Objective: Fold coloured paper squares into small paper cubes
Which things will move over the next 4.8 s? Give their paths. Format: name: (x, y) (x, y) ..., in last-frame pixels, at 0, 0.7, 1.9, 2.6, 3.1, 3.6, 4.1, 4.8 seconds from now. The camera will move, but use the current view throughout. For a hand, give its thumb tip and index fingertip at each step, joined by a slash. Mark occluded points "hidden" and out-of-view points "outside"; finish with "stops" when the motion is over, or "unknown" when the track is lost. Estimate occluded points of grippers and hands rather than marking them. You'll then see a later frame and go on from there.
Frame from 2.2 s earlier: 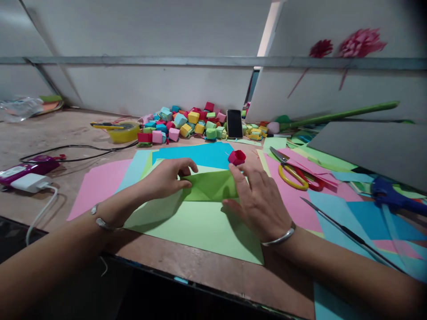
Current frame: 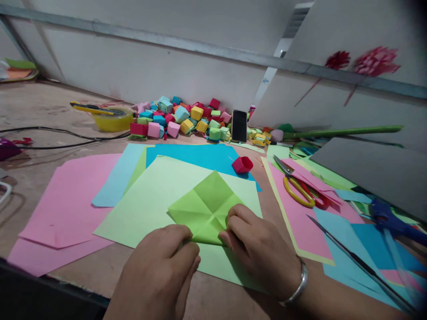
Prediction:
lime green paper square: (212, 212) (212, 212) (214, 213) (207, 219) (206, 216) (205, 216) (206, 214) (208, 213)
left hand: (193, 256)/(196, 260) (190, 255)/(202, 248) (180, 263)/(190, 247) (192, 265)/(197, 250) (184, 268)/(195, 265) (184, 273)/(197, 256) (201, 270)/(207, 248) (198, 264)/(206, 252)
right hand: (225, 228)/(232, 239) (223, 226)/(231, 235) (236, 271)/(243, 283) (235, 239)/(227, 241) (217, 233)/(226, 236) (209, 228)/(226, 229) (211, 225)/(223, 227) (217, 247)/(219, 249)

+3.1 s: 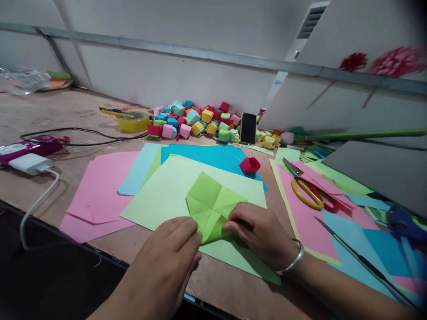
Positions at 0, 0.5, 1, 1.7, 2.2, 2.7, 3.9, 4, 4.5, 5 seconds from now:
lime green paper square: (213, 208) (213, 209) (213, 208) (215, 206) (215, 207) (219, 210) (213, 217) (213, 218) (212, 215) (212, 213)
left hand: (194, 249)/(203, 248) (194, 253)/(205, 240) (208, 253)/(214, 236) (206, 248)/(213, 239) (207, 250)/(216, 238) (202, 252)/(210, 242) (198, 260)/(209, 253) (198, 258)/(210, 252) (204, 256)/(209, 259) (209, 261)/(217, 248)
right hand: (223, 222)/(232, 228) (216, 221)/(232, 223) (218, 218)/(229, 221) (223, 234)/(224, 238) (254, 244)/(257, 261) (252, 206)/(236, 197) (219, 216)/(229, 222) (218, 215)/(227, 220) (217, 215)/(226, 220) (213, 228)/(226, 219)

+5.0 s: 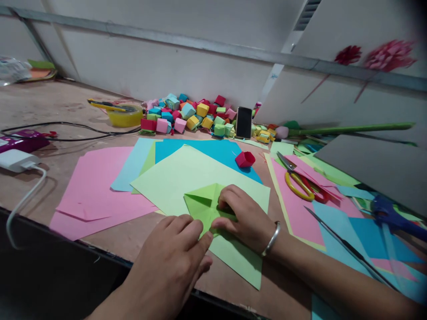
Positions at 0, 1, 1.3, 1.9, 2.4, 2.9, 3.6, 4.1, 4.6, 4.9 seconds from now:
lime green paper square: (207, 207) (212, 209) (214, 205) (206, 199) (205, 217) (209, 214) (208, 213) (209, 209) (213, 210) (213, 210)
left hand: (205, 253)/(212, 240) (208, 263)/(212, 250) (227, 254)/(222, 244) (185, 221)/(198, 221) (205, 254)/(212, 253) (200, 254)/(211, 254) (210, 256)/(215, 252) (210, 252)/(208, 261) (213, 249)/(210, 259) (213, 254)/(222, 245)
right hand: (208, 221)/(221, 212) (236, 223)/(247, 215) (235, 224)/(245, 214) (243, 201)/(221, 186) (226, 242)/(232, 240) (223, 221)/(229, 226) (220, 220)/(227, 225) (220, 221)/(230, 219) (233, 230)/(243, 219) (233, 228)/(242, 220)

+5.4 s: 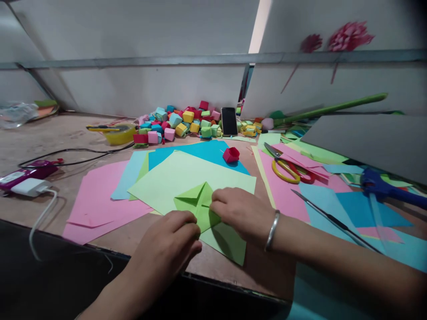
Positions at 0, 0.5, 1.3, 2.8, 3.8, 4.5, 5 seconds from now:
lime green paper square: (198, 204) (198, 202) (198, 207) (201, 194) (207, 180) (218, 165) (214, 165)
left hand: (198, 237)/(201, 236) (192, 228)/(199, 229) (183, 206)/(185, 213) (193, 197)/(186, 194) unknown
right hand: (222, 213)/(215, 211) (214, 214)/(215, 219) (209, 201)/(212, 205) (211, 194)/(216, 197) (217, 181)/(221, 185) (226, 168)/(226, 168) (225, 171)/(228, 164)

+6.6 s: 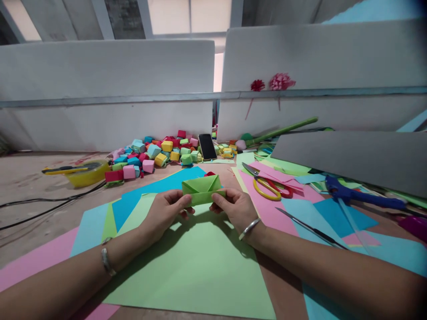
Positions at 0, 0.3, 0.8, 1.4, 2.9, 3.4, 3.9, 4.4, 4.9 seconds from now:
lime green paper square: (202, 190) (199, 195) (200, 199) (201, 202) (197, 203) (202, 209) (192, 202) (195, 211) (200, 220)
left hand: (195, 197)/(194, 201) (200, 206)/(197, 203) (197, 204)/(196, 204) (194, 203)/(196, 202) (194, 200)/(193, 193) (194, 211)/(196, 204) (199, 208)/(199, 196) (196, 212)/(206, 208) (198, 219)/(206, 219)
right hand: (210, 195)/(211, 198) (207, 199)/(216, 200) (205, 204)/(204, 198) (207, 203)/(208, 200) (214, 198)/(208, 192) (211, 207)/(210, 207) (205, 214)/(203, 216) (212, 215)/(202, 212) (205, 222)/(204, 225)

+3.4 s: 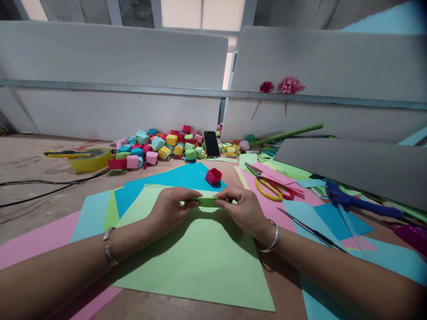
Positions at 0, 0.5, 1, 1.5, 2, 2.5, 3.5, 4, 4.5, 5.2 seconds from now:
lime green paper square: (207, 202) (198, 193) (201, 202) (205, 211) (215, 204) (210, 211) (211, 196) (209, 198) (208, 208) (210, 209)
left hand: (199, 203)/(201, 196) (207, 199)/(206, 189) (202, 204)/(211, 201) (203, 211)/(210, 212) (206, 202)/(208, 212) (201, 202)/(200, 212) (200, 202)/(198, 187) (198, 191)/(199, 202) (203, 205)/(206, 202) (202, 208)/(208, 208)
right hand: (216, 201)/(214, 200) (210, 206)/(207, 208) (219, 207)/(212, 202) (212, 213)/(212, 215) (226, 194)/(226, 181) (216, 202)/(215, 208) (223, 189)/(221, 193) (222, 192)/(218, 196) (221, 196)/(219, 204) (218, 203)/(215, 209)

